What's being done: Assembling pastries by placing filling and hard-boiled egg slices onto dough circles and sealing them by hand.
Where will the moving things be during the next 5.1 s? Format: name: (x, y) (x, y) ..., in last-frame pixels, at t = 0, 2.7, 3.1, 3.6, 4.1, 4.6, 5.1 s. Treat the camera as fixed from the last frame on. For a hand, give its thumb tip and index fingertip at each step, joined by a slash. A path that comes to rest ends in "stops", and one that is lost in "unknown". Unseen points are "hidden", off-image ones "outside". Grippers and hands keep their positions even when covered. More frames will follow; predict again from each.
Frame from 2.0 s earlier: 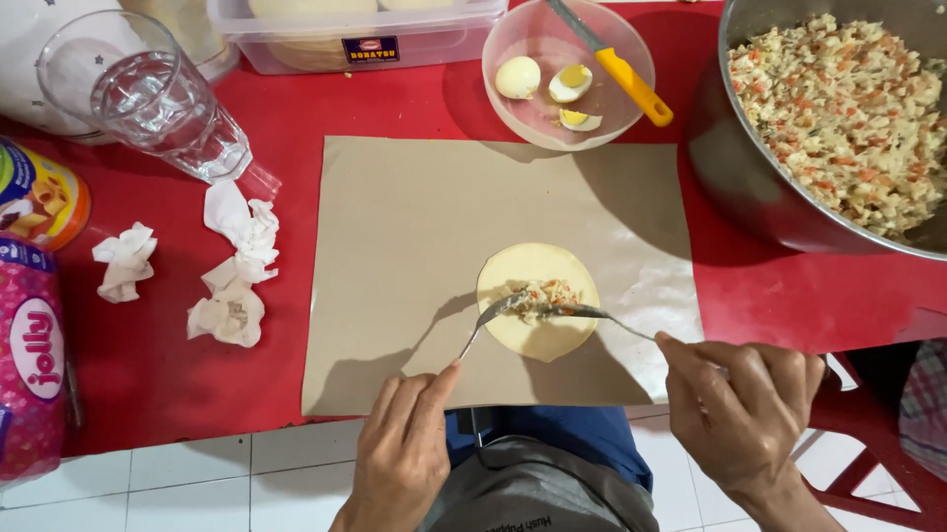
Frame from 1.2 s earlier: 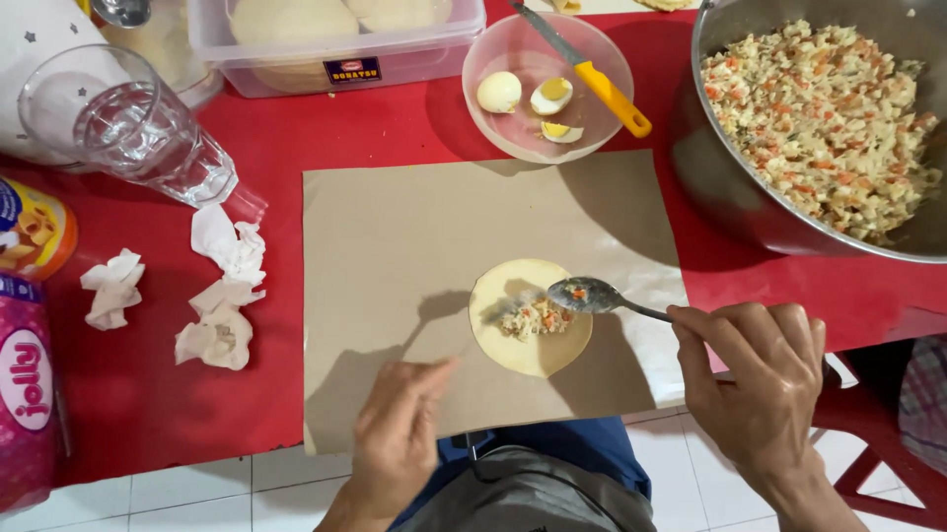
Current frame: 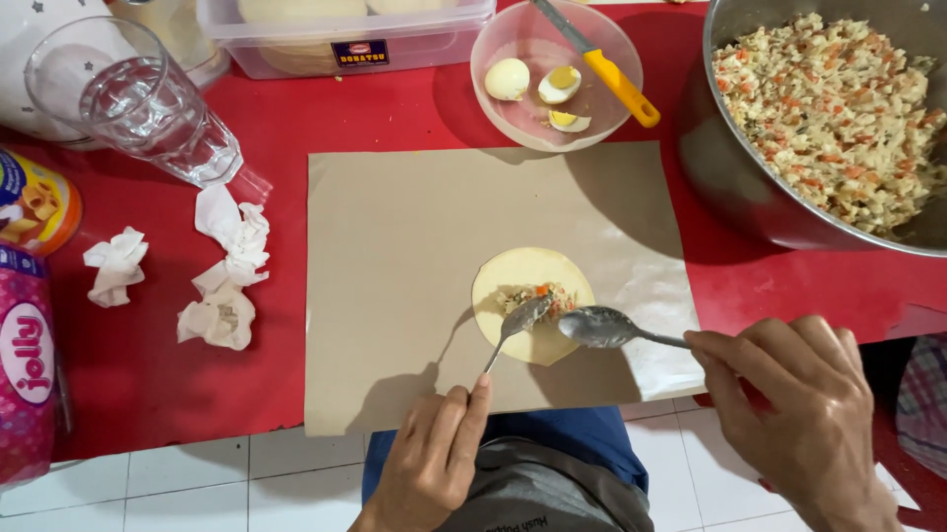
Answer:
large metal spoon: (654, 337) (849, 142) (628, 274) (614, 285) (644, 283) (611, 312) (610, 316)
small metal spoon: (499, 347) (458, 324) (482, 330) (491, 334) (486, 331) (467, 307) (463, 315)
left hand: (471, 406)/(479, 381) (413, 391)/(437, 373) (439, 396)/(462, 373) (448, 383)/(472, 359) (437, 384)/(464, 357) (412, 371)/(438, 345) (402, 384)/(433, 357)
right hand: (709, 339)/(697, 342) (911, 154)/(904, 141) (682, 271)/(666, 263) (662, 279)/(647, 279) (720, 283)/(702, 301) (657, 330)/(651, 334) (676, 318)/(659, 329)

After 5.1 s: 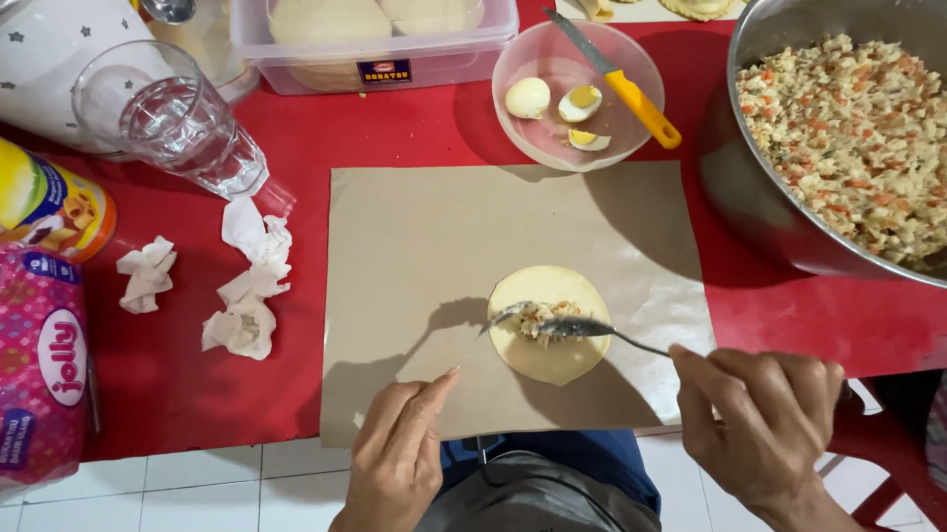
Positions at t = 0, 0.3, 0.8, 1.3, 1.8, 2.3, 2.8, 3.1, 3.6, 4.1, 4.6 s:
large metal spoon: (627, 340) (620, 329) (778, 265) (914, 192) (906, 195) stops
small metal spoon: (479, 332) (472, 330) (518, 293) (834, 193) (827, 217) stops
yellow-handled knife: (616, 80) (616, 80) (616, 80) (616, 80) (616, 80) (617, 72) (618, 65) (632, 62) (584, 139) (586, 221) (617, 304)
hard-boiled egg wedge: (587, 140) (587, 140) (587, 140) (587, 140) (587, 140) (594, 137) (600, 133) (592, 116) (553, 173) (538, 251) (527, 275)
left hand: (419, 401)/(450, 376) (415, 397)/(445, 373) (471, 357)/(496, 328) (854, 236)/(860, 193) (568, 129)/(582, 111) (571, 152)/(579, 142) (584, 139)/(583, 127) (579, 131)/(576, 122) (559, 189)/(559, 169) (536, 260)/(532, 235) (520, 283)/(531, 250)
right hand: (695, 346)/(678, 356) (678, 336)/(668, 332) (850, 302)/(834, 288) outside (662, 177)/(653, 136) (626, 86)/(651, 57) (637, 101)/(670, 30) (635, 102)/(653, 53) (574, 173)/(576, 154) (567, 261)/(568, 241) (629, 343)/(625, 285)

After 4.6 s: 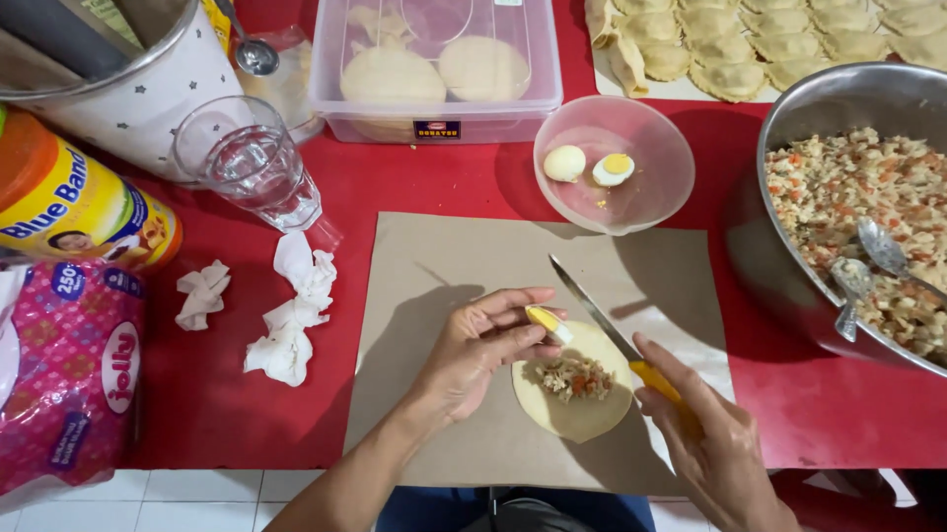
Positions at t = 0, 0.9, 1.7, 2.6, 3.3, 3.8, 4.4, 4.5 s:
yellow-handled knife: (633, 359) (613, 385) (610, 384) (607, 380) (605, 371) stops
hard-boiled egg wedge: (549, 324) (554, 346) (552, 345) (549, 345) (547, 336) stops
left hand: (542, 331)/(554, 300) (550, 361)/(557, 336) (551, 356)/(557, 339) (548, 355)/(557, 336) (546, 356)/(556, 316) (535, 338)/(549, 313) (544, 352)/(552, 316) (544, 351)/(553, 317)
right hand: (644, 400)/(643, 343) (670, 434)/(643, 394) (673, 431)/(640, 392) (673, 428)/(635, 390) (672, 417)/(631, 380) (678, 410)/(628, 374) stops

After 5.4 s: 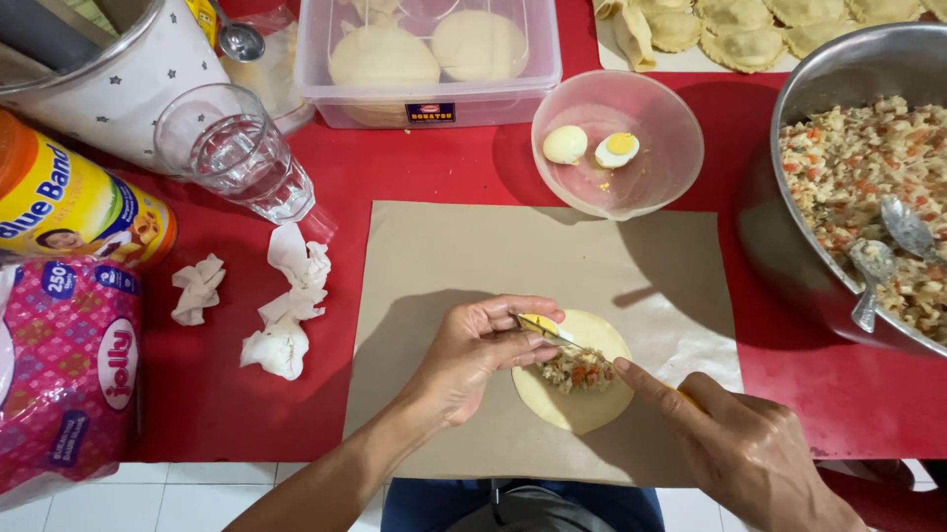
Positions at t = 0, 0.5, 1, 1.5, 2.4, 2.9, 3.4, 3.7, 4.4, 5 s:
yellow-handled knife: (604, 359) (603, 359) (605, 365) (620, 362) (640, 322) (621, 192) (621, 176) (609, 163) stops
hard-boiled egg wedge: (543, 327) (541, 328) (541, 333) (539, 338) (556, 339) (539, 342) (538, 338) (533, 333) (546, 318) (570, 314)
hard-boiled egg slice: hidden hidden hidden (560, 334) (581, 288) (569, 152) (556, 138) (544, 132) stops
left hand: (546, 339)/(558, 309) (548, 347)/(557, 311) (553, 359)/(556, 318) (555, 356)/(562, 311) (551, 340)/(564, 317) (535, 342)/(546, 320) (535, 338)/(544, 317) (531, 334)/(540, 312) (550, 323)/(550, 292) (572, 326)/(569, 299)
right hand: (692, 404)/(631, 365) (691, 404)/(628, 366) (646, 411)/(623, 368) (675, 390)/(635, 371) (688, 404)/(655, 335) (668, 242)/(623, 198) (655, 209)/(617, 174) (648, 189)/(601, 162) (561, 352)/(571, 303) (584, 333)/(583, 313)

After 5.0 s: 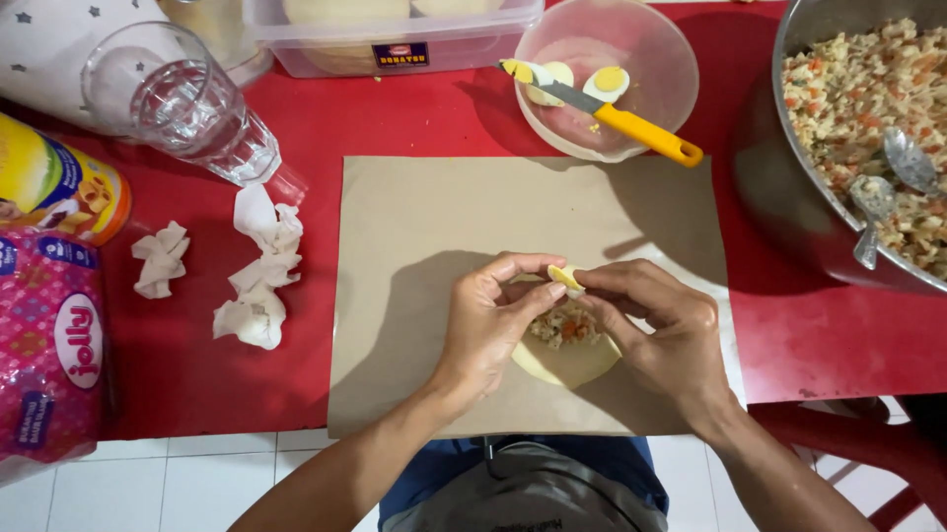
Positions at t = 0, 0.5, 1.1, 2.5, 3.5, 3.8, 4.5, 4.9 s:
hard-boiled egg wedge: (565, 278) (568, 316) (570, 333) (560, 327) (563, 329) (571, 331) stops
left hand: (567, 290)/(563, 262) (555, 315)/(572, 293) (568, 351)/(578, 308) (568, 335)/(563, 313) (567, 341)/(566, 312) (537, 301)/(544, 276) (559, 295)/(563, 290) (569, 301)/(566, 310)
right hand: (580, 297)/(579, 276) (592, 318)/(574, 312) (583, 342)/(572, 331) (574, 327)/(567, 319) (583, 328)/(576, 321) (617, 295)/(604, 276) (580, 294)/(577, 280) (567, 407)/(573, 386)

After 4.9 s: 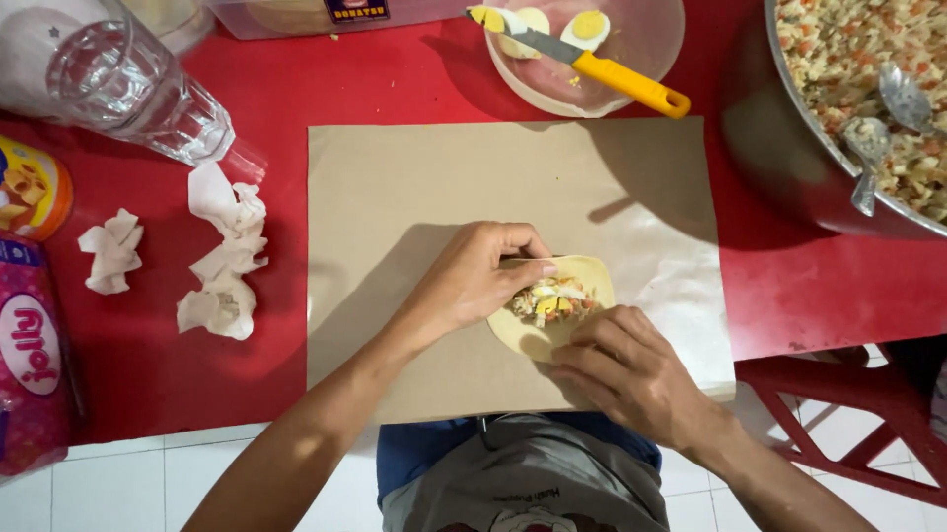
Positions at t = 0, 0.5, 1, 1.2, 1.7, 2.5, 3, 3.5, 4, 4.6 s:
left hand: (552, 267)/(549, 277) (547, 262)/(548, 272) (542, 266)/(555, 261) (546, 275)/(559, 258) (542, 270)/(555, 263) (544, 279)/(554, 263) (541, 277)/(554, 262) (549, 315)/(554, 261) (539, 319)/(548, 259) (541, 309)/(550, 264)
right hand: (554, 376)/(559, 355) (551, 369)/(550, 348) (581, 353)/(572, 341) (624, 293)/(626, 263) (602, 303)/(599, 262) (613, 313)/(599, 308) (605, 334)/(586, 331) (592, 342)/(572, 350) (598, 345)/(571, 320) (567, 321)/(568, 312)

